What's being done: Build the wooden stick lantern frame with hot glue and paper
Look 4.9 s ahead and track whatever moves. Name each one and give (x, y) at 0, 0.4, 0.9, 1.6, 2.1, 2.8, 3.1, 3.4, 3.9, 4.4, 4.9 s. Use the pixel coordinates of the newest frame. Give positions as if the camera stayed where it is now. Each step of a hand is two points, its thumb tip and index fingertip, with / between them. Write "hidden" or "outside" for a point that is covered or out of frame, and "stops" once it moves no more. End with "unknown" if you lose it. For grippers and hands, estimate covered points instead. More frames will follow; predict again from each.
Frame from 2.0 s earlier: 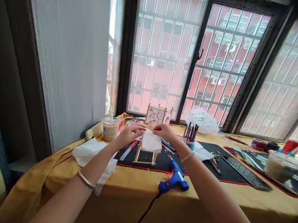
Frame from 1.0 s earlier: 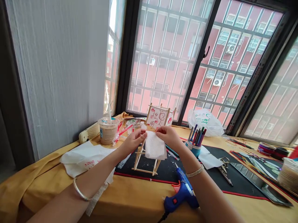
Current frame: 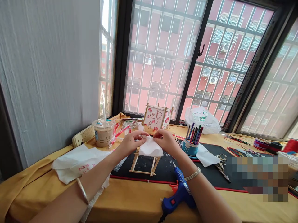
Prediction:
small white paper sheet: (151, 147) (150, 144) (167, 146) (144, 154) (150, 155) (148, 161) (148, 161) (150, 161) (145, 163) (146, 157) (146, 155)
bare wooden stick lantern frame: (144, 160) (144, 160) (143, 154) (139, 145) (140, 148) (142, 152) (142, 152) (142, 151) (139, 150) (139, 148) (141, 148)
left hand: (148, 138)/(148, 136) (143, 137)/(144, 131) (143, 144)/(146, 147) (134, 130)/(138, 131) (138, 137)/(137, 135) (142, 148)/(145, 144) (142, 148)/(145, 145) (142, 148)/(144, 145) (137, 146)/(139, 137) (138, 149)/(137, 140) (138, 143)/(139, 140)
right hand: (155, 139)/(153, 140) (156, 133)/(154, 133) (176, 127)/(176, 128) (152, 140)/(150, 137) (156, 143)/(154, 137) (152, 147)/(146, 140) (152, 147)/(146, 139) (154, 149)/(148, 136) (149, 149)/(147, 151) (149, 143)/(149, 145) (150, 139)/(150, 141)

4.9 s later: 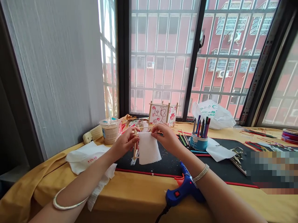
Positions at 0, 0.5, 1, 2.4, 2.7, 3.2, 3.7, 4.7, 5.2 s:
small white paper sheet: (149, 149) (147, 148) (148, 148) (151, 146) (150, 146) (150, 148) (166, 120) (172, 139) (172, 139)
bare wooden stick lantern frame: (143, 141) (143, 140) (145, 140) (148, 139) (147, 139) (147, 141) (140, 139) (146, 143) (150, 150)
left hand: (140, 137)/(142, 135) (143, 137)/(144, 135) (144, 136)/(144, 136) (145, 152)/(146, 146) (145, 149)/(146, 144) (142, 136)/(144, 135) (137, 130)/(140, 129) (136, 131)/(141, 131) (144, 139)/(147, 138)
right hand: (152, 132)/(152, 134) (150, 133)/(150, 135) (150, 135)/(151, 135) (157, 134)/(156, 135) (156, 135)/(155, 134) (155, 135)/(155, 136) (174, 115)/(175, 117) (185, 197)/(178, 202) (179, 205)/(178, 202)

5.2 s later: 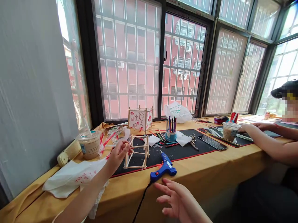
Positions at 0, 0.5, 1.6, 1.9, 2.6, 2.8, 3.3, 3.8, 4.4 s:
blue hot glue gun: (166, 166) (166, 165) (165, 173) (164, 174) (161, 176) (160, 177) (160, 177) (161, 176) (164, 175)
left hand: (131, 144)/(133, 143) (154, 173)/(149, 172) (139, 151)/(138, 149) (139, 150)/(139, 150) (140, 151)/(140, 150) (140, 151)/(140, 149) (139, 151)/(139, 150) (137, 152)/(139, 149) (114, 158)/(113, 152)
right hand: (164, 179)/(163, 179) (167, 188)/(167, 180) (161, 171)/(154, 180) (158, 171)/(153, 183) (152, 175)/(152, 189) (151, 176)/(153, 190) (152, 175)/(152, 190) (155, 175)/(151, 189) (158, 174)/(151, 182)

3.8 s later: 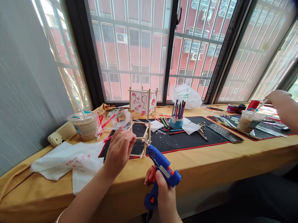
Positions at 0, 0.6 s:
left hand: (135, 140)/(137, 137) (107, 144)/(107, 138)
right hand: (155, 168)/(149, 182) (158, 168)/(149, 175)

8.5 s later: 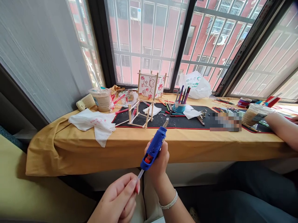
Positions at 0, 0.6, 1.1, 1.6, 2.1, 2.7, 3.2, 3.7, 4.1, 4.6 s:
blue hot glue gun: (154, 147) (153, 145) (156, 145) (159, 140) (157, 135) (161, 138) (162, 136) (164, 134) (173, 132) (176, 129)
translucent glue stick: hidden (139, 172) (145, 182) (162, 176) (163, 165) (163, 164) (164, 161) (169, 160) (191, 156) (201, 151)
right hand: (149, 146)/(153, 138) (147, 147)/(149, 143) (146, 142)/(148, 140) (146, 139)/(149, 135) (146, 135)/(149, 134) (153, 136)/(155, 138) (155, 134)/(157, 137) (157, 134)/(159, 137) (161, 130)/(163, 139) (164, 128)/(165, 141)

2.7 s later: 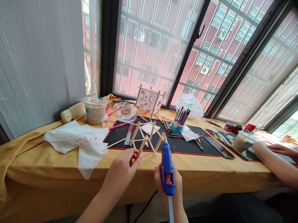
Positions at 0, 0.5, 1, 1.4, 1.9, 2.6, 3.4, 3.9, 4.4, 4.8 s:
blue hot glue gun: (167, 168) (167, 165) (170, 164) (181, 162) (186, 161) (184, 162) (173, 175) (174, 175) (176, 174) (177, 173)
translucent glue stick: (171, 210) (171, 205) (178, 204) (208, 201) (222, 198) (223, 200) (209, 210) (211, 212) (216, 210) (220, 209)
right hand: (158, 166)/(158, 168) (158, 163)/(159, 166) (162, 163)/(163, 167) (167, 159)/(169, 170) (172, 158)/(173, 174) (168, 160)/(172, 180) (156, 176)/(160, 190) (159, 174)/(164, 192) (159, 172)/(164, 193) (160, 174)/(166, 196)

